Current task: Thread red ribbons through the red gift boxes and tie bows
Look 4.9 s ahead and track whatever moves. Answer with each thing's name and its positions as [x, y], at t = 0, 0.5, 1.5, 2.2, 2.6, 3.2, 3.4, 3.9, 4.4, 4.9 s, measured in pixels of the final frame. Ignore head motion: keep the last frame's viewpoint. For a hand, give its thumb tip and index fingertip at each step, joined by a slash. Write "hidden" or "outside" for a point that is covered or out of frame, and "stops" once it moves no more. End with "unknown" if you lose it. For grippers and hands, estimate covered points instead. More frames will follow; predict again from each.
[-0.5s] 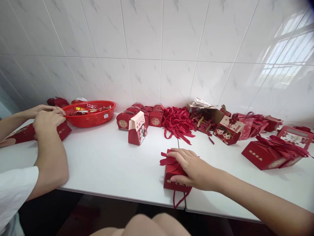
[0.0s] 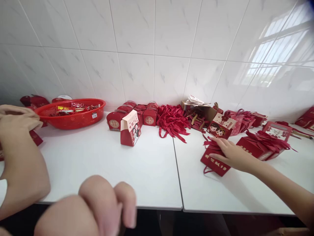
red gift box with tied bow: [216, 159] [251, 138] [265, 140] stops
short dark red strap: [208, 137] [208, 137] hidden [176, 124] [165, 148] [174, 165] [177, 162] [174, 162] hidden hidden
right hand: [210, 153]/[210, 138] [227, 131]/[236, 123] [204, 135]/[205, 131] [183, 130]/[175, 119] [173, 154]/[164, 141] [171, 161]/[170, 158] [172, 156]/[172, 155] [171, 159]/[166, 159] [169, 169]/[165, 172] [172, 187]/[168, 187]

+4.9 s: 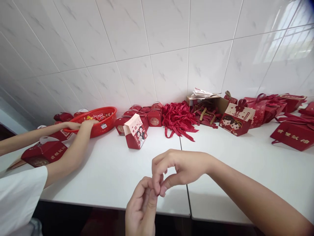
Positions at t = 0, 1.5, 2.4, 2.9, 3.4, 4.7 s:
short dark red strap: hidden [157, 201] [147, 191] [164, 136] [164, 134] [174, 187]
cream and red cartoon gift box: [135, 132] [135, 132] [135, 132] [136, 132] [154, 143] [181, 184]
left hand: [156, 187]/[158, 189] [142, 182]/[146, 187] [137, 178]/[141, 180] [135, 133]/[126, 129] [145, 138]/[132, 124] [169, 177]/[173, 173]
right hand: [162, 199]/[159, 198] [143, 182]/[150, 189] [142, 184]/[138, 182] [169, 134]/[167, 135] [171, 130]/[171, 128] [186, 180]/[181, 180]

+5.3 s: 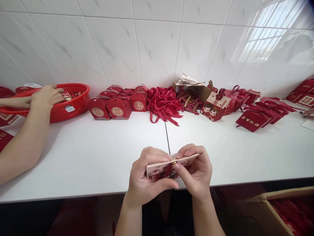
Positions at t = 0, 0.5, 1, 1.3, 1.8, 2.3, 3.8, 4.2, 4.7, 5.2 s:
short dark red strap: [167, 170] [140, 175] [166, 212] [158, 207] [163, 200] [167, 213] [173, 217] [173, 215] [168, 206] [163, 163]
cream and red cartoon gift box: [171, 168] [177, 164] [174, 173] [178, 174] [177, 175] [174, 175] [171, 170] [170, 171] [173, 173] [169, 172]
left hand: [176, 183]/[167, 161] [149, 175]/[145, 179] [156, 190]/[153, 189] [154, 192]/[165, 187] [166, 189]/[173, 184] [170, 203]/[172, 194] [166, 196]/[179, 200] [165, 193]/[179, 199] [165, 187]/[176, 191] [158, 165]/[159, 150]
right hand: [176, 166]/[187, 157] [186, 174]/[201, 172] [180, 192]/[191, 192] [179, 193]/[191, 194] [179, 190]/[189, 192] [180, 192]/[192, 195] [181, 195]/[172, 182] [181, 193]/[179, 195] [182, 185]/[179, 200] [177, 179]/[176, 154]

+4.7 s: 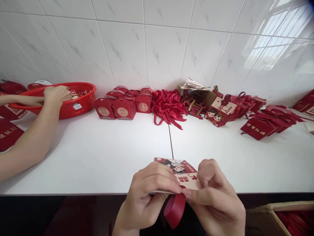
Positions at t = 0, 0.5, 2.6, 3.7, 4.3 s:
short dark red strap: [175, 209] [168, 166] hidden hidden hidden
cream and red cartoon gift box: [179, 176] [174, 175] [247, 122] stops
cream and red cartoon gift box with strap: [220, 112] [220, 112] [240, 110] stops
left hand: [171, 190]/[184, 195] [164, 167]/[165, 152] [170, 170]/[172, 160] [133, 112]/[107, 109] [132, 113]/[111, 108]
right hand: [188, 189]/[187, 204] [181, 182]/[181, 157] [213, 115]/[214, 113] unknown

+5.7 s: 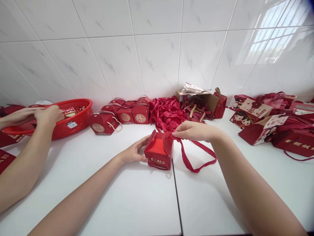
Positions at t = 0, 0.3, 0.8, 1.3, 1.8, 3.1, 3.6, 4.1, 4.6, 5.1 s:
long red ribbon: [197, 169] [197, 169] [197, 171] [193, 167] [194, 169] [197, 169] [205, 159] [214, 148] [192, 160] [182, 157]
left hand: [151, 161]/[155, 134] [150, 161]/[155, 134] [150, 162]/[155, 134] [150, 162]/[155, 135] [151, 162]/[156, 135] [152, 161]/[157, 135] [150, 163]/[155, 136] [153, 167]/[157, 136] [156, 140]/[147, 144] [146, 144]/[141, 152]
right hand: [173, 137]/[188, 134] [172, 137]/[186, 136] [168, 140]/[184, 137] [167, 140]/[167, 136] [172, 140]/[167, 141] [172, 138]/[166, 134] unknown

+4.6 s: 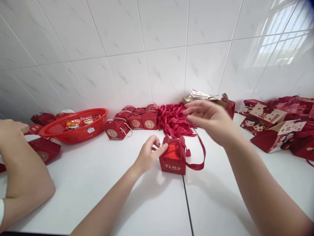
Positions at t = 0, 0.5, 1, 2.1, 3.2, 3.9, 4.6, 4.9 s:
red gift box with petal flaps: [173, 157] [174, 157] [174, 159] [179, 167] [179, 167] [181, 174] [180, 179] [180, 179]
long red ribbon: [201, 164] [191, 161] [191, 163] [157, 146] [181, 155] [180, 159] [178, 153] [180, 157]
left hand: [166, 145]/[158, 148] [157, 147]/[153, 155] [159, 144]/[153, 143] [144, 153]/[139, 154] [156, 153]/[146, 161] [163, 166]/[156, 170] [152, 160]/[147, 142] [143, 130]/[147, 128]
right hand: [189, 117]/[187, 109] [175, 133]/[170, 124] [168, 139]/[162, 123] [170, 127]/[167, 115] [212, 148]/[219, 150] [209, 163]/[220, 172] [216, 155]/[212, 144] [235, 126]/[236, 129]

